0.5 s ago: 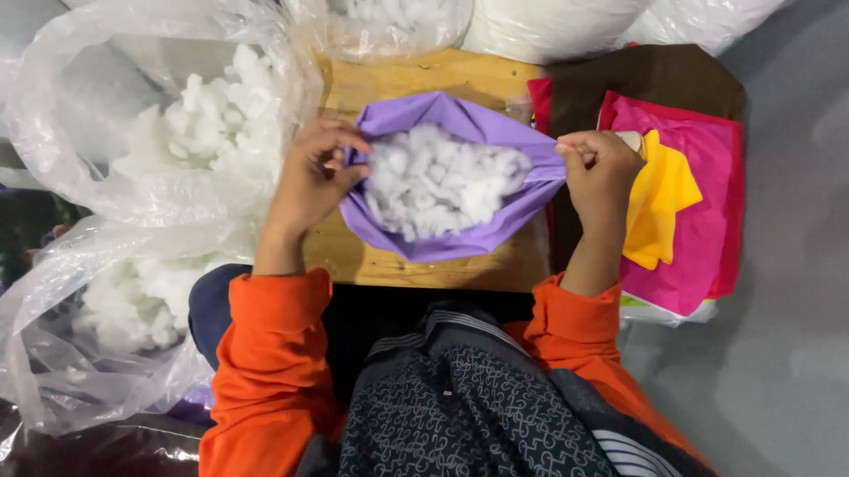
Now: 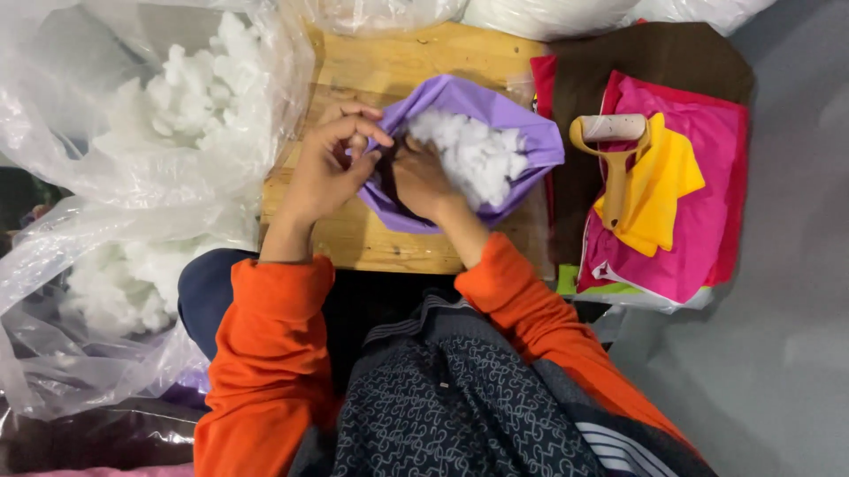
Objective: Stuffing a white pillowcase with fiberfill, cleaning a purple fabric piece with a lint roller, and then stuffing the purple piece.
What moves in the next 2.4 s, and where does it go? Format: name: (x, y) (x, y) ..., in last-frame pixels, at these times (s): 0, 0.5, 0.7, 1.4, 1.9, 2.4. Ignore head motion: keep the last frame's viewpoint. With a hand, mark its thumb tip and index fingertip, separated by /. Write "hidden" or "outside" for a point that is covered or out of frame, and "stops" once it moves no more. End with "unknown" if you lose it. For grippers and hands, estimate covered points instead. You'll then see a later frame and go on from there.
purple fabric cover with white fiberfill: (459, 154) (445, 159) (432, 155) (444, 180) (439, 169) (425, 153)
left hand: (378, 155)/(384, 137) (359, 135)/(364, 134) (468, 187)/(473, 175) (417, 189)/(423, 163) (416, 192)/(420, 152) (378, 170)/(388, 160)
right hand: (387, 177)/(384, 169) (474, 169)/(468, 146) (537, 154)/(557, 135) (473, 185)/(472, 171) (446, 191)/(437, 166) (471, 165)/(479, 124)

